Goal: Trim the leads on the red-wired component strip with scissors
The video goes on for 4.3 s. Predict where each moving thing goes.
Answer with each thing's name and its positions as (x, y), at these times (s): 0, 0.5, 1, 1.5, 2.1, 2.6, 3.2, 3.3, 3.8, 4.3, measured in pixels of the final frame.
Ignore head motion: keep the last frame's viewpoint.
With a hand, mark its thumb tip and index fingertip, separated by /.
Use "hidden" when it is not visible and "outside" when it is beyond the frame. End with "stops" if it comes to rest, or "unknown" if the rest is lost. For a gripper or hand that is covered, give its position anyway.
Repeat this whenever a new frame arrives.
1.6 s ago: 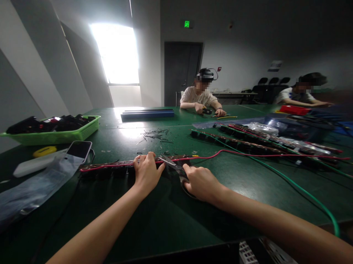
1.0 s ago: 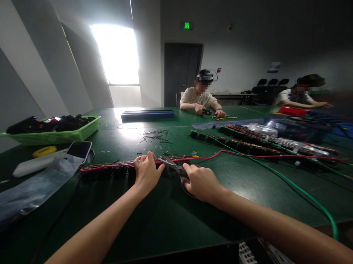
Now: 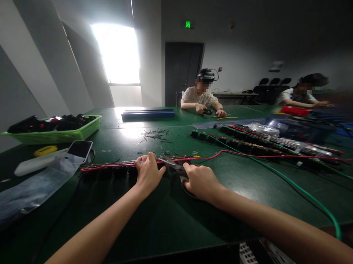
right hand: (185, 178)/(186, 170) (186, 178)/(187, 169) (189, 175)/(188, 169) (182, 176)/(186, 170) (182, 180)/(182, 164) (183, 180)/(183, 169) (184, 179)/(183, 169) (184, 179)/(183, 170) stops

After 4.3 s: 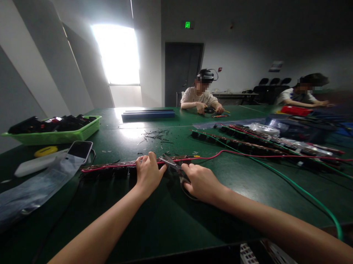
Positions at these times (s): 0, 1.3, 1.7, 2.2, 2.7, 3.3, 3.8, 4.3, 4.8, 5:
black-handled scissors: (178, 169) (179, 167) (179, 168) (179, 169) (179, 162) (183, 164) stops
red-wired black component strip: (132, 169) (131, 168) (127, 169) (123, 170) (123, 170) (124, 170) (126, 169) stops
left hand: (165, 163)/(158, 159) (164, 163)/(157, 159) (159, 163)/(159, 159) (155, 163)/(160, 159) (165, 164)/(167, 160) (170, 167)/(174, 160) (171, 161)/(174, 162) (171, 163)/(172, 166) (175, 173)/(176, 160) (172, 171)/(175, 159)
right hand: (186, 181)/(184, 173) (187, 177)/(186, 171) (187, 178)/(186, 171) (186, 178)/(185, 172) (186, 175)/(180, 161) (189, 174)/(184, 161) stops

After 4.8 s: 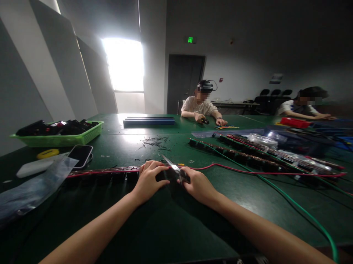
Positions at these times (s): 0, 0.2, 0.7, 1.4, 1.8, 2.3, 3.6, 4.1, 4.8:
left hand: (168, 181)/(170, 168) (165, 178)/(169, 167) (162, 172)/(169, 168) (167, 164)/(169, 168) (166, 166)/(169, 171) (165, 166)/(169, 170) (165, 167)/(167, 175) stops

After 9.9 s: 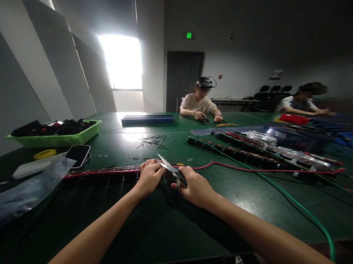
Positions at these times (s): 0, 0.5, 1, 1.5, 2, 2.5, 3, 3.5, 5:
left hand: (163, 165)/(166, 173) (163, 165)/(165, 174) (163, 165)/(165, 171) (165, 166)/(166, 172) (167, 166)/(166, 173) (166, 164)/(164, 168) (166, 164)/(165, 168) (165, 164)/(165, 167) (162, 162)/(163, 165)
right hand: (174, 184)/(177, 172) (175, 184)/(177, 172) (177, 182)/(178, 172) (181, 184)/(175, 169) (180, 183)/(176, 170) (180, 181)/(176, 168) (180, 182)/(175, 170) (181, 181)/(175, 168) (183, 182)/(177, 171)

